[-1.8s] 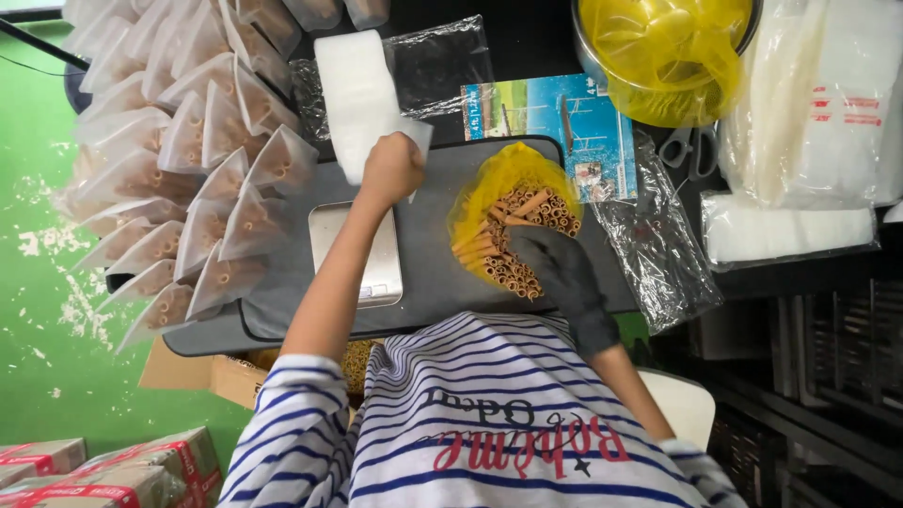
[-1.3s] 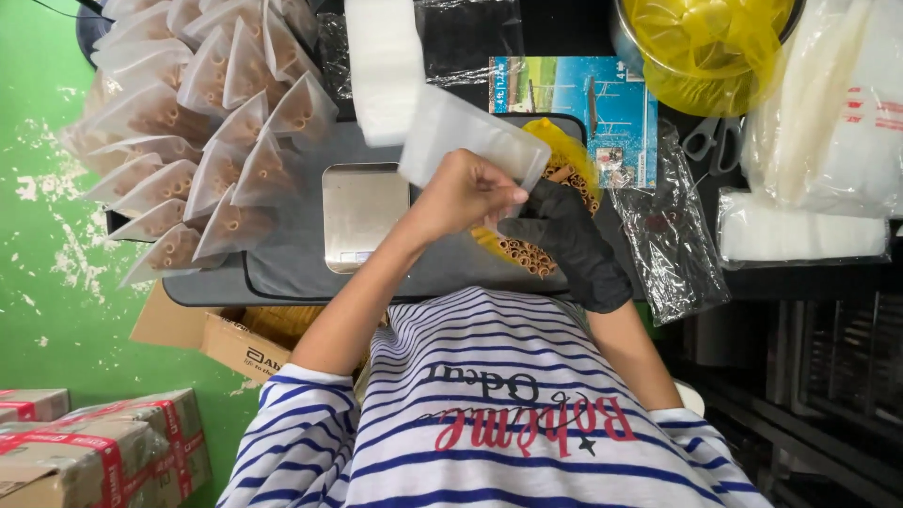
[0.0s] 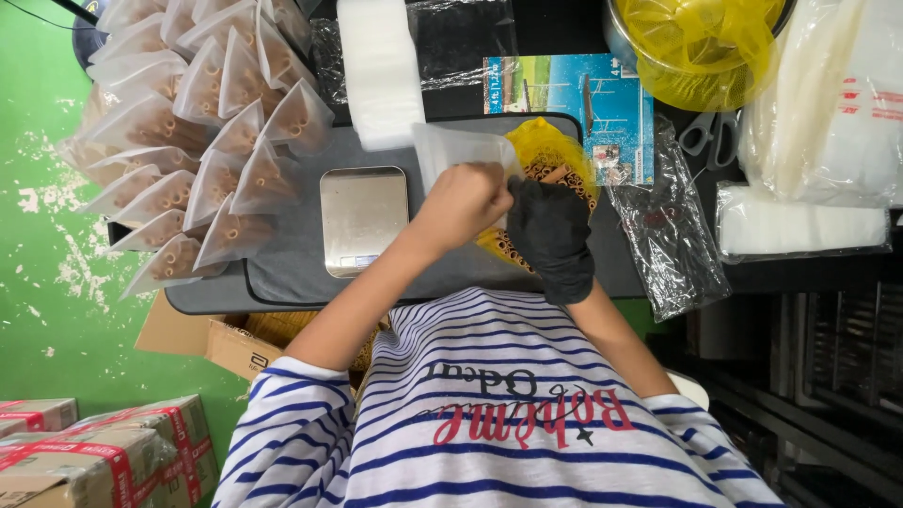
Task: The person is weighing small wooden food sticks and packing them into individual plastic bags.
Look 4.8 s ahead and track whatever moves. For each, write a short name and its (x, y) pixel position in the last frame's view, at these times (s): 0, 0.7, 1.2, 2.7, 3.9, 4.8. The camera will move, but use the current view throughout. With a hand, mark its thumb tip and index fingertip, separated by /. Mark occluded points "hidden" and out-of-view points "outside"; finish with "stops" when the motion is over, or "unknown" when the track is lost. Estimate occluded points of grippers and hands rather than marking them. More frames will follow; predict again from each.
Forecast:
frosted plastic zip pouch: (466, 155) (442, 118) (407, 154) (486, 168) (467, 206) (448, 220)
left hand: (504, 185)/(489, 199) (480, 174)/(468, 185) (470, 212)/(459, 214) (417, 160)/(400, 132) (413, 182)/(409, 181) (465, 247)/(443, 196)
right hand: (509, 213)/(518, 179) (491, 174)/(507, 171) (481, 201)/(474, 185) (520, 223)/(526, 219) (522, 235)/(529, 224) (553, 201)/(565, 180)

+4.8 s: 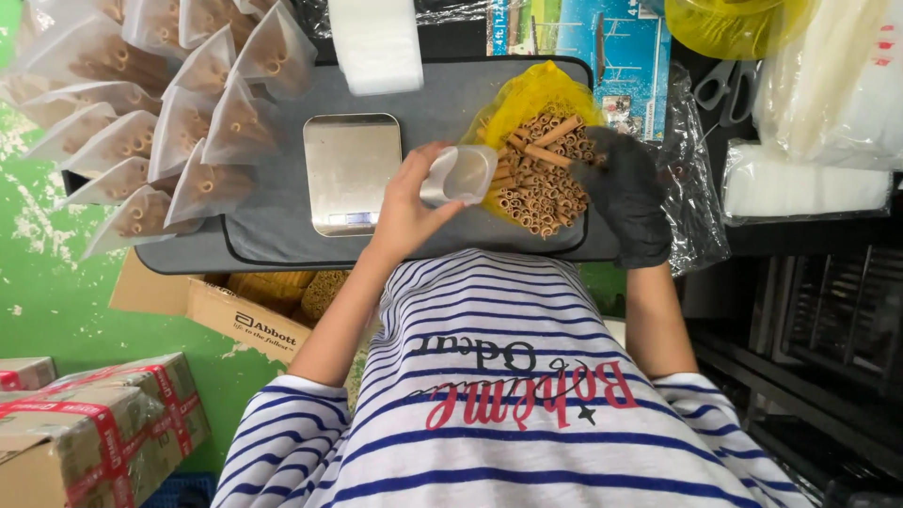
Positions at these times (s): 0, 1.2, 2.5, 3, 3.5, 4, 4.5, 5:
frosted plastic zip pouch: (456, 175) (458, 170) (437, 173) (436, 175) (415, 173) (420, 169) (437, 171) (430, 185)
bunch of cinnamon sticks: hidden hidden (496, 167) (552, 158) (508, 173) (462, 174) (442, 175) (430, 187)
left hand: (474, 206)/(452, 148) (472, 207)/(448, 137) (453, 209)/(415, 136) (449, 203)/(448, 144) (442, 212)/(448, 138) (451, 205)/(464, 145) (469, 204)/(411, 134) (450, 217)/(405, 153)
right hand: (571, 156)/(585, 132) (547, 150)/(554, 105) (491, 177)/(485, 153) (569, 166)/(572, 138) (529, 173)/(535, 148) (487, 180)/(497, 156) (549, 143)/(543, 121) (519, 225)/(501, 167)

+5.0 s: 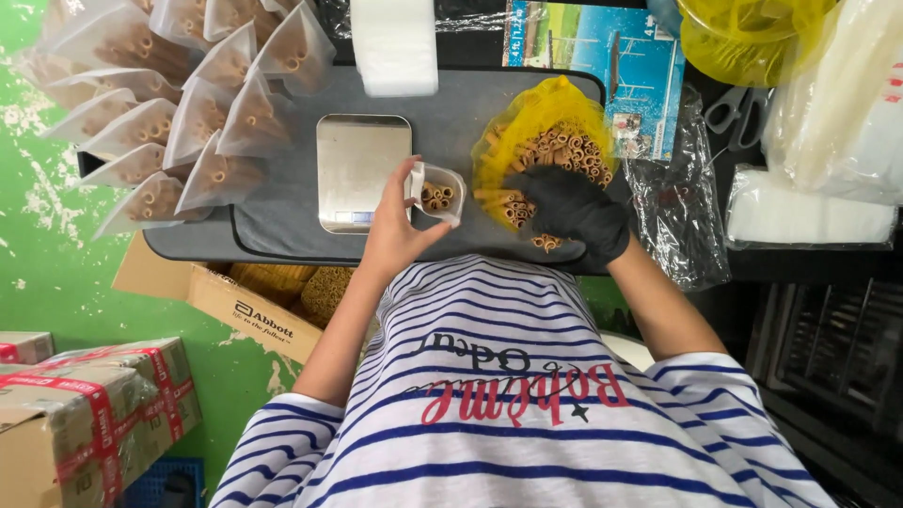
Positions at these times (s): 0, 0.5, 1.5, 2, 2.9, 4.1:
frosted plastic zip pouch: (436, 193) (440, 191) (452, 176) (446, 178) (500, 184) (466, 173)
bunch of cinnamon sticks: (436, 196) (441, 197) (423, 183) (413, 176) hidden hidden
bunch of cinnamon sticks: hidden hidden (555, 182) (517, 177) (511, 176) (473, 170)
left hand: (453, 226)/(414, 161) (454, 223)/(417, 155) (469, 207)/(471, 147) (481, 211)/(490, 145) (477, 208)/(474, 186) (457, 197)/(432, 150)
right hand: (521, 238)/(507, 180) (496, 224)/(497, 203) (582, 177)/(590, 151) (542, 165)/(550, 146) (527, 162)/(532, 147) (498, 169)/(483, 156)

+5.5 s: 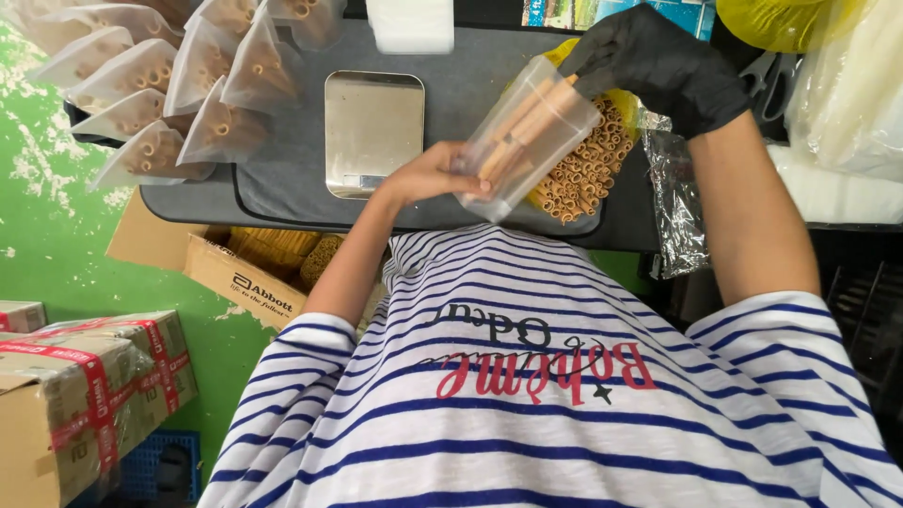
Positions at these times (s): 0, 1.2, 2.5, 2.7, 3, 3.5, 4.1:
frosted plastic zip pouch: (525, 138) (474, 98) (481, 102) (478, 105) (488, 105) (482, 99) (491, 104)
bunch of cinnamon sticks: (539, 113) (510, 90) (476, 107) (475, 105) (479, 105) (476, 102) (488, 100)
single cinnamon stick: hidden hidden hidden hidden (557, 111) (546, 95) (510, 109)
left hand: (488, 193)/(496, 165) (426, 90)/(405, 84) (414, 91)/(419, 89) (405, 84)/(414, 95) (414, 91)/(424, 110) (408, 87)/(415, 103) (432, 81)/(428, 88)
right hand: (573, 93)/(564, 70) (561, 107)/(569, 76) (549, 119)/(545, 93) (553, 130)/(550, 107) (583, 112)/(578, 87) (584, 99)/(592, 82) (562, 110)/(568, 91)

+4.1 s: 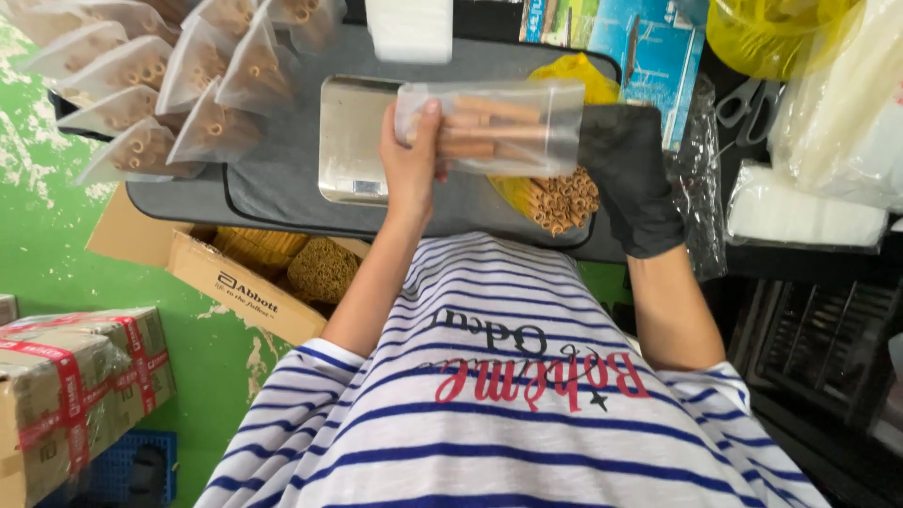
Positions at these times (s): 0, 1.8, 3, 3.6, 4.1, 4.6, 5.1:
frosted plastic zip pouch: (490, 127) (518, 135) (502, 127) (515, 144) (505, 138) (495, 138) (520, 136)
bunch of cinnamon sticks: (487, 123) (508, 129) (481, 124) (491, 141) (480, 134) (479, 133) (499, 139)
single cinnamon stick: (508, 133) (555, 153) (579, 152) (557, 146) (524, 142) hidden hidden
left hand: (432, 103)/(428, 108) (460, 91)/(453, 101) (438, 92)/(432, 100) (469, 140)/(447, 116) (437, 120)/(440, 115) (420, 104)/(424, 120) (458, 154)/(455, 119)
right hand: (558, 135)/(564, 118) (610, 146)/(615, 134) (622, 145)/(629, 138) (627, 151)/(636, 127) (551, 135)/(552, 110) (576, 168)/(601, 173) (633, 125)/(621, 136)

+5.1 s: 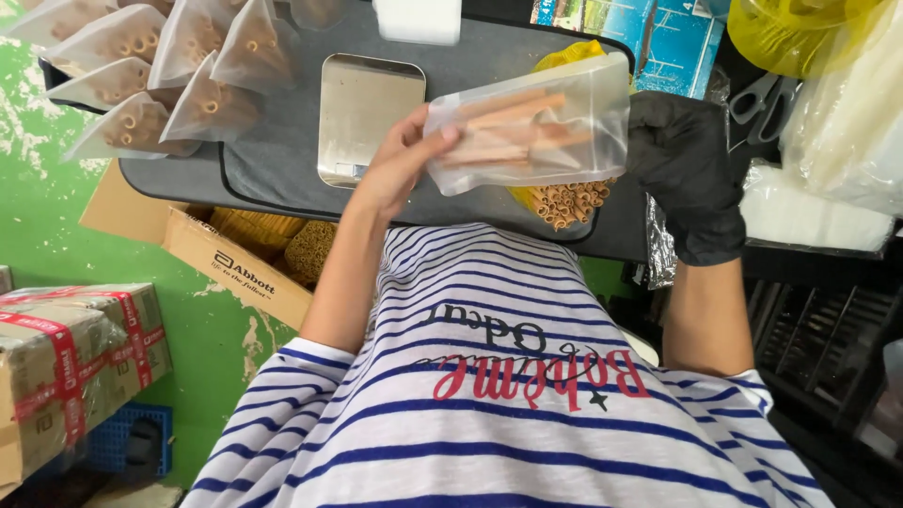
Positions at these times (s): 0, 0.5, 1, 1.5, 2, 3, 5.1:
frosted plastic zip pouch: (528, 124) (496, 166) (488, 174) (486, 178) (340, 97) (348, 104) (485, 178)
bunch of cinnamon sticks: (505, 127) (494, 166) (486, 174) (483, 182) (343, 98) (350, 95) (487, 183)
single cinnamon stick: hidden hidden (508, 175) (548, 156) (594, 135) (616, 134) (499, 173)
left hand: (463, 142)/(461, 104) (528, 195)/(476, 89) (505, 239)/(485, 111) (511, 228)/(504, 116) (404, 116)/(267, 46) (373, 153)/(242, 72) (492, 209)/(475, 142)
right hand: (646, 117)/(633, 129) (528, 149)/(523, 137) (533, 171)/(528, 171) (536, 183)/(528, 157) (636, 138)/(645, 133) (647, 146)/(652, 146) (509, 174)/(514, 164)

